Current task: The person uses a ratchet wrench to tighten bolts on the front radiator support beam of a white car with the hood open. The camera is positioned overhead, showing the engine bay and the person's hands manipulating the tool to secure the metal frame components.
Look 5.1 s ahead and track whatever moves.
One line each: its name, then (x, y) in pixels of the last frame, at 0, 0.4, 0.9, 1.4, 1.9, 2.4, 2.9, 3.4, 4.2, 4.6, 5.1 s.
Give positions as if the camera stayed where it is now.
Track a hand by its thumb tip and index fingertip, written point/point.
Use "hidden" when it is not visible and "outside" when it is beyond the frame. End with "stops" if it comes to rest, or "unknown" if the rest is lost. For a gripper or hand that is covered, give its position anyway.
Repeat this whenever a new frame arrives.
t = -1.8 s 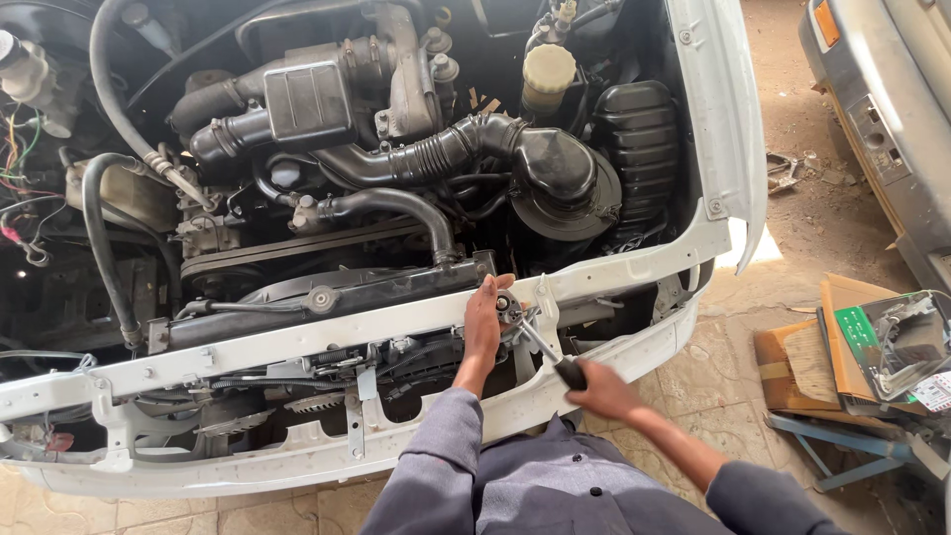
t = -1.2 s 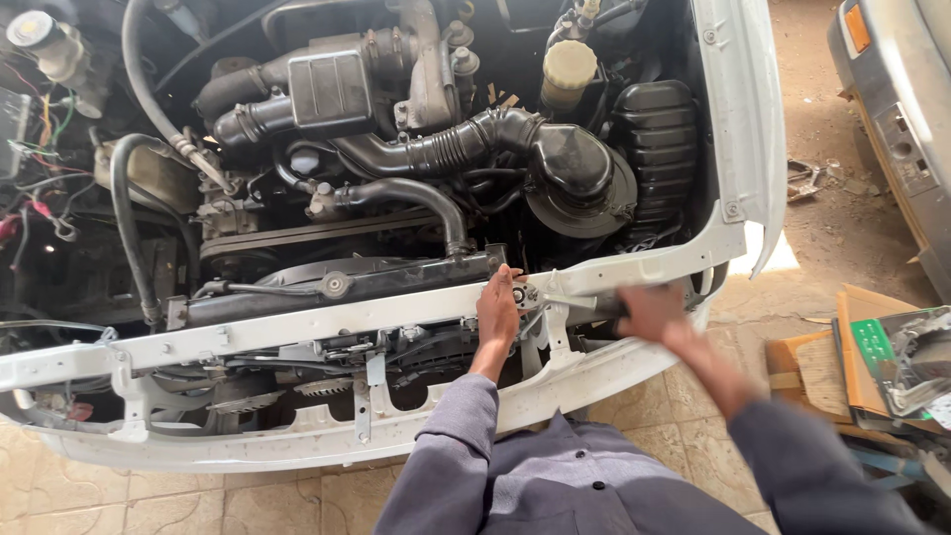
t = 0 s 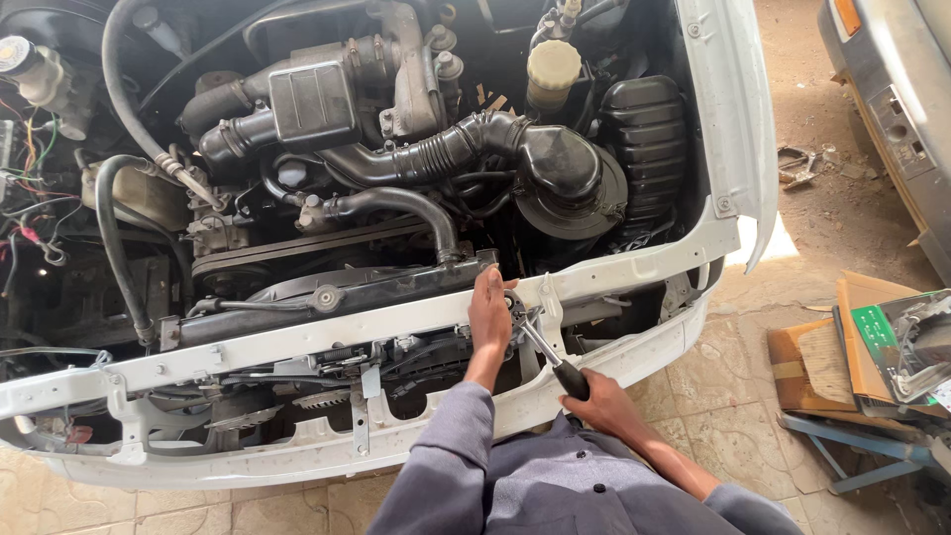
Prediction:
ratchet wrench with black grip: (551, 355) (578, 294) (546, 354) (574, 286) (536, 358) (568, 279) (536, 354) (566, 268) (571, 293) (564, 313) (569, 303)
right hand: (563, 399)/(582, 394) (618, 300)/(615, 273) (557, 404)/(568, 389) (613, 303)/(610, 277) (540, 405)/(550, 380) (595, 287)/(596, 267) (537, 391)/(550, 378) (597, 277)/(597, 255) (599, 312)/(601, 297) (584, 339)/(586, 324) (588, 321)/(586, 307)

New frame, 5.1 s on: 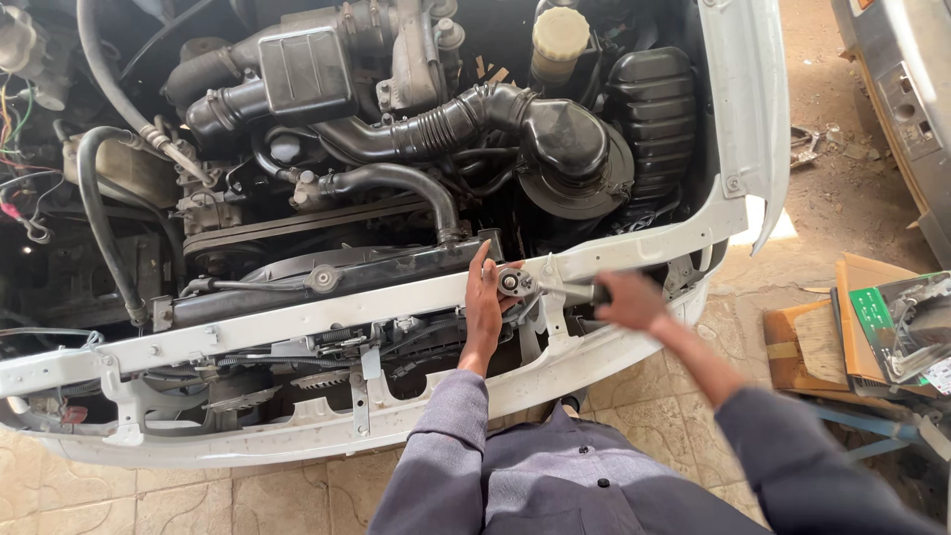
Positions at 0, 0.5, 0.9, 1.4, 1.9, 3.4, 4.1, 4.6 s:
ratchet wrench with black grip: (575, 291) (562, 318) (566, 298) (573, 294) (566, 302) (563, 313) (572, 255) (536, 342)
left hand: (489, 260)/(487, 241) (483, 255)/(485, 239) (478, 259)/(482, 239) (481, 257)/(485, 239) (479, 258)/(486, 240) (497, 257)/(491, 239) (497, 258)/(502, 255) (501, 261)/(496, 249)
right hand: (594, 309)/(592, 295) (570, 351)/(576, 327) (582, 317)/(580, 290) (589, 316)/(590, 293) (583, 323)/(582, 296) (579, 347)/(584, 334) (609, 264)/(598, 243) (537, 390)/(549, 377)

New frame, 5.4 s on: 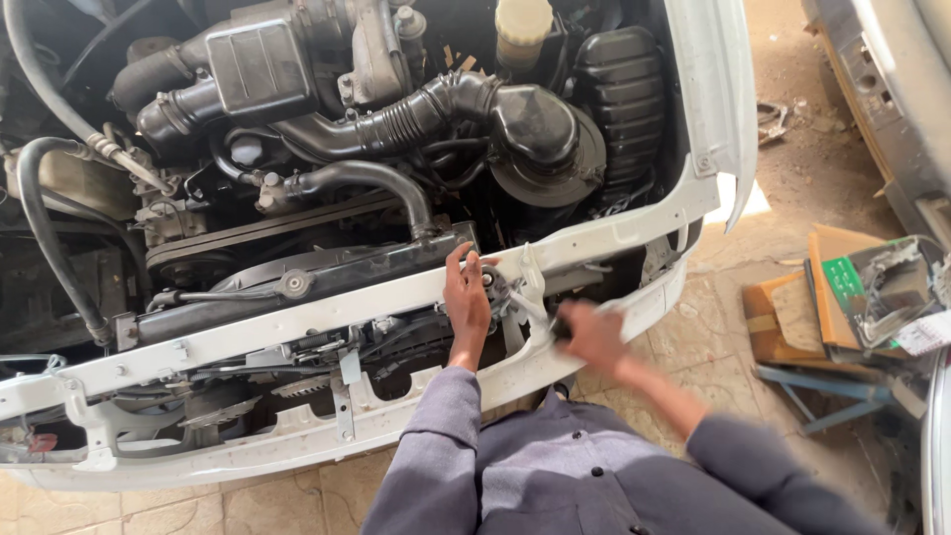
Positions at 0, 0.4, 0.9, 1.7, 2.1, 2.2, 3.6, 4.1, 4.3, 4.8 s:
ratchet wrench with black grip: (541, 317) (537, 322) (544, 306) (551, 259) (527, 332) (528, 329) (561, 271) (531, 327) (555, 282) (530, 330)
right hand: (550, 345)/(558, 316) (548, 355)/(553, 334) (560, 332)/(565, 321) (581, 265)/(580, 243) (534, 374)/(547, 358) (533, 368)/(546, 352) (598, 283)/(589, 253) (551, 370)/(557, 347) (593, 297)/(590, 270) (548, 379)/(553, 335)

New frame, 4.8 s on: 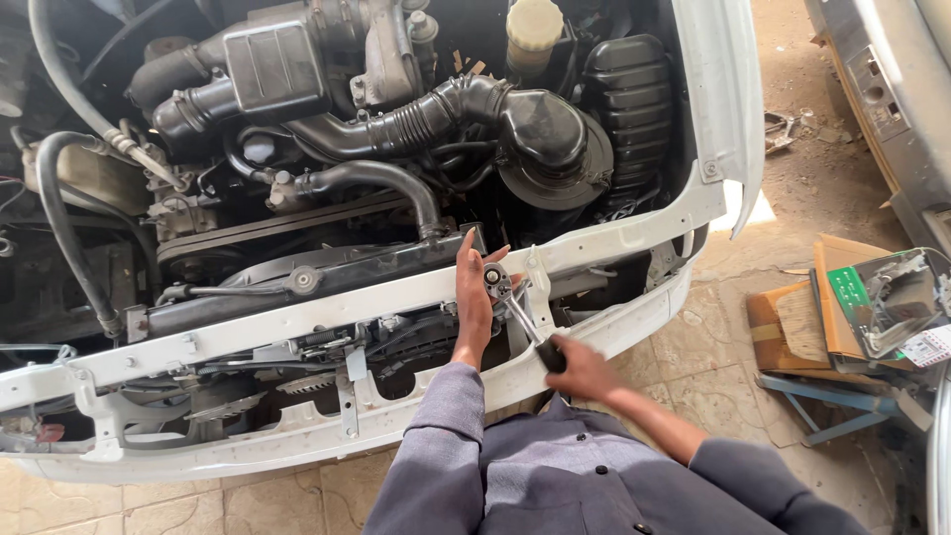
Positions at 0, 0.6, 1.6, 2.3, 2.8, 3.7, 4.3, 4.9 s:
ratchet wrench with black grip: (530, 328) (564, 253) (563, 250) (536, 323) (558, 294) (566, 263) (534, 321) (550, 304)
left hand: (469, 250)/(470, 230) (478, 248)/(476, 228) (476, 249)/(464, 229) (475, 248)/(468, 228) (483, 248)/(470, 223) (487, 248)/(480, 225) (481, 246)/(476, 229) (482, 243)/(485, 243)
right hand: (548, 378)/(554, 334) (611, 263)/(601, 233) (611, 251)/(595, 214) (551, 369)/(557, 342) (575, 322)/(574, 297) (587, 282)/(606, 257) (538, 362)/(551, 352) (563, 341)/(568, 315)

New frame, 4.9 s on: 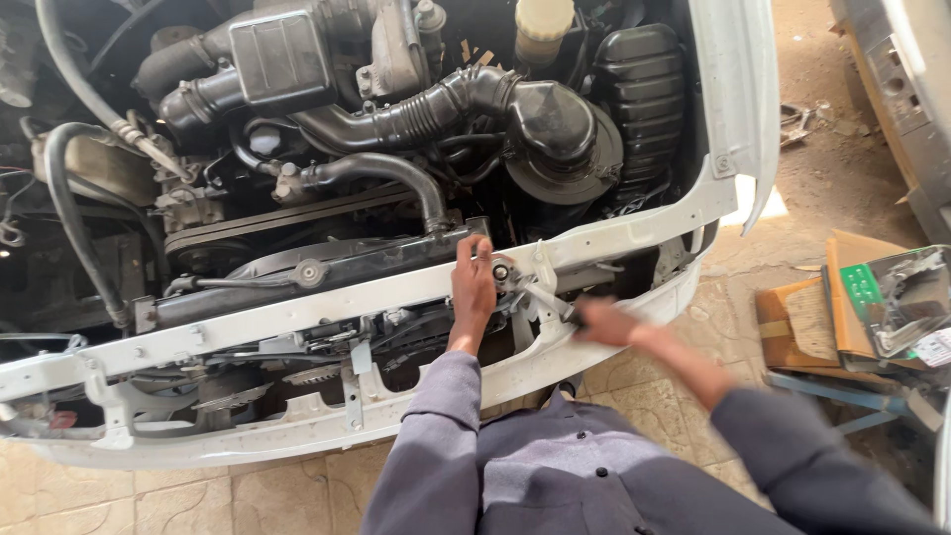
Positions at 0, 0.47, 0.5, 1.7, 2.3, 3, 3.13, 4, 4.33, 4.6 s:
ratchet wrench with black grip: (553, 303) (550, 314) (554, 306) (569, 267) (523, 332) (546, 312) (525, 328) (552, 302) (525, 328) (567, 279)
left hand: (485, 241)/(487, 241) (488, 235)/(495, 251) (490, 235)/(495, 254) (490, 234)/(504, 252) (485, 237)/(499, 235) (484, 229)/(488, 217) (478, 232)/(483, 215) (478, 231)/(483, 214) (479, 232)/(477, 211) (483, 234)/(474, 209)
right hand: (565, 341)/(571, 315) (561, 348)/(567, 326) (568, 340)/(572, 317) (592, 282)/(603, 241) (511, 371)/(527, 365) (550, 351)/(555, 321) (523, 372)/(531, 356) (553, 316)/(568, 318) (521, 366)/(532, 352) (575, 303)/(588, 278)

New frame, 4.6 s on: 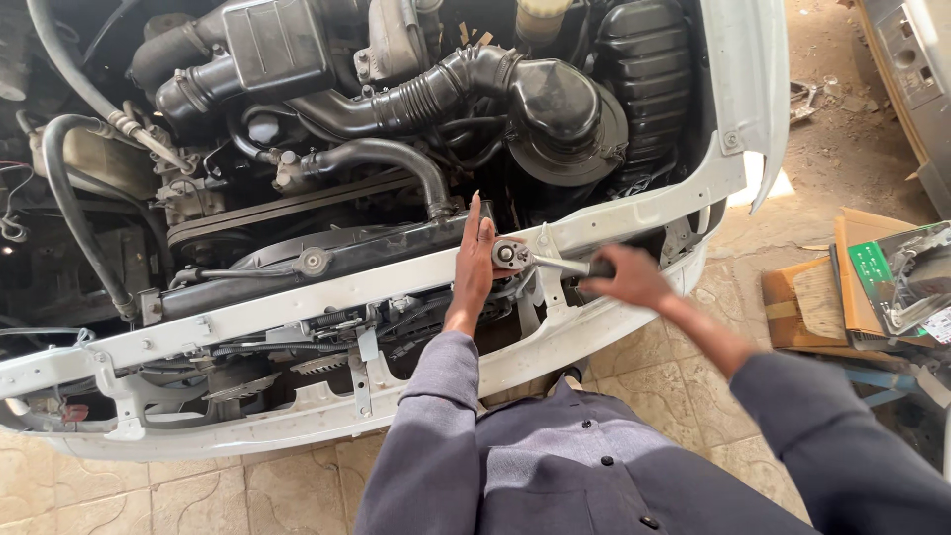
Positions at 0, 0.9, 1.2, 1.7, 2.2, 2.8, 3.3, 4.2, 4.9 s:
ratchet wrench with black grip: (571, 266) (563, 285) (567, 235) (521, 316) (570, 239) (538, 309) (574, 248) (566, 279) (539, 315)
left hand: (484, 221)/(475, 197) (499, 227)/(493, 204) (495, 227)/(489, 204) (493, 227)/(489, 205) (500, 222)/(498, 209) (495, 223)/(492, 209) (491, 221)/(502, 223) (482, 221)/(492, 206) (495, 225)/(494, 205)
right hand: (579, 290)/(592, 265) (565, 314)/(573, 289) (589, 241)/(587, 226) (506, 353)/(514, 349) (591, 252)/(593, 239) (531, 350)/(539, 334) (600, 259)/(599, 242) (583, 305)/(579, 283) (532, 362)/(545, 346)

